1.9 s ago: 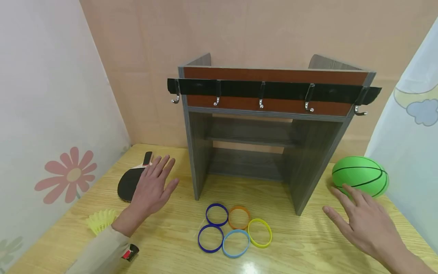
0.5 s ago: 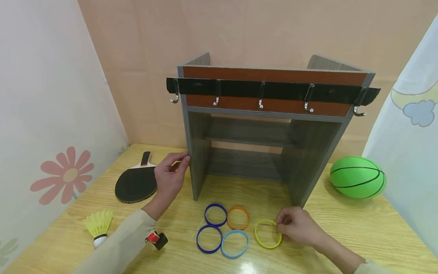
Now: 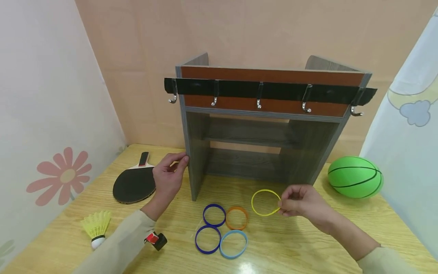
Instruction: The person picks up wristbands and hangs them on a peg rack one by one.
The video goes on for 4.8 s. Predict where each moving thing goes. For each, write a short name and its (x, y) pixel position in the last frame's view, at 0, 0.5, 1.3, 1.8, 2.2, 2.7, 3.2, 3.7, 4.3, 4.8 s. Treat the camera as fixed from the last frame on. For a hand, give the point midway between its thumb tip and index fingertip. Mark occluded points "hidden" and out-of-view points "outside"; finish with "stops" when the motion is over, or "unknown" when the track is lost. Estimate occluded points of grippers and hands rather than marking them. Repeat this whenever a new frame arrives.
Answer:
yellow wristband: (266, 202) (243, 167) (191, 131) (177, 110) (179, 113) (177, 116) stops
right hand: (285, 208) (263, 178) (209, 142) (195, 122) (194, 124) (196, 130) (216, 150) (231, 180) (248, 208) (248, 212)

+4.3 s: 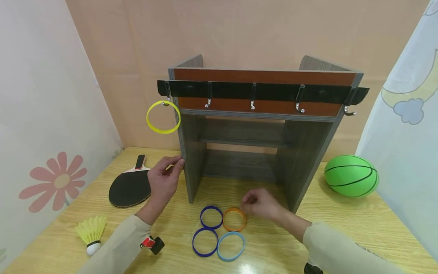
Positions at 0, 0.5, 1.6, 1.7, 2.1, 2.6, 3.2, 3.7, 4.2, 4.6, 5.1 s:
orange wristband: (234, 219) (235, 220) (239, 218) (241, 218) (244, 214) (246, 192) (252, 159) (235, 144) (216, 123) (214, 116) (213, 121)
right hand: (245, 209) (245, 214) (249, 213) (252, 213) (260, 214) (264, 199) (270, 173) (252, 159) (236, 138) (232, 129) (228, 133)

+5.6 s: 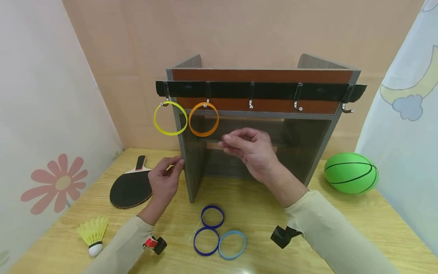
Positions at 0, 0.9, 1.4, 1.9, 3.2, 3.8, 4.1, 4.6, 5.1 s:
right hand: (230, 137) (245, 192) (250, 216) (253, 233) (247, 239) (245, 241) (245, 243) (249, 243) (250, 241)

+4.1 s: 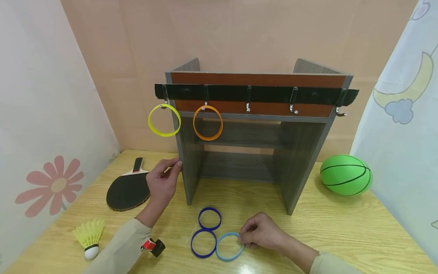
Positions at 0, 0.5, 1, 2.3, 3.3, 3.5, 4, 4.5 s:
light blue wristband: (230, 247) (232, 247) (233, 247) (246, 198) (253, 124) (252, 121) (249, 122) (246, 125)
right hand: (243, 244) (246, 244) (247, 242) (269, 200) (277, 137) (276, 133) (270, 136) (263, 141)

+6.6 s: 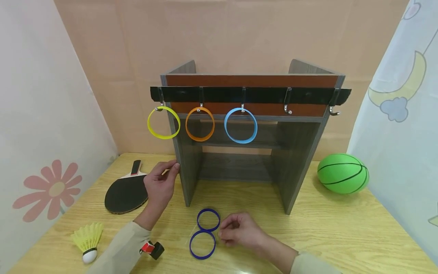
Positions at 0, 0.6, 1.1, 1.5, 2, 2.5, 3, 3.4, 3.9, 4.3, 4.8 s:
dark blue wristband: (203, 244) (203, 244) (202, 245) (204, 248) (208, 252) (217, 255) (233, 243) (246, 215) (261, 178) (280, 149) (292, 125)
right hand: (223, 237) (217, 245) (213, 247) (216, 248) (220, 250) (230, 254) (250, 242) (266, 219) (283, 190) (302, 165) (308, 143)

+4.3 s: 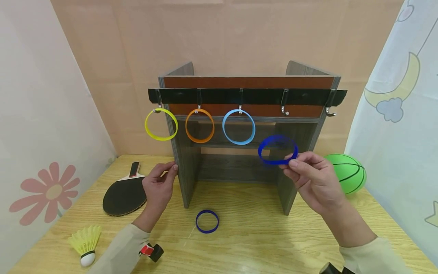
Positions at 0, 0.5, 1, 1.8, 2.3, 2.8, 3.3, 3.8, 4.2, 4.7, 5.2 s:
dark blue wristband: (278, 150) (289, 126) (286, 128) (280, 128) stops
dark blue wristband: (207, 221) (207, 221) (207, 221) (207, 221) (207, 221) (207, 221) (207, 221) (207, 221) (208, 223) (216, 228) (234, 212)
right hand: (299, 165) (305, 144) (299, 144) (277, 171) (250, 206) (228, 225) (220, 225) (218, 226) (221, 226) (230, 229) (253, 216)

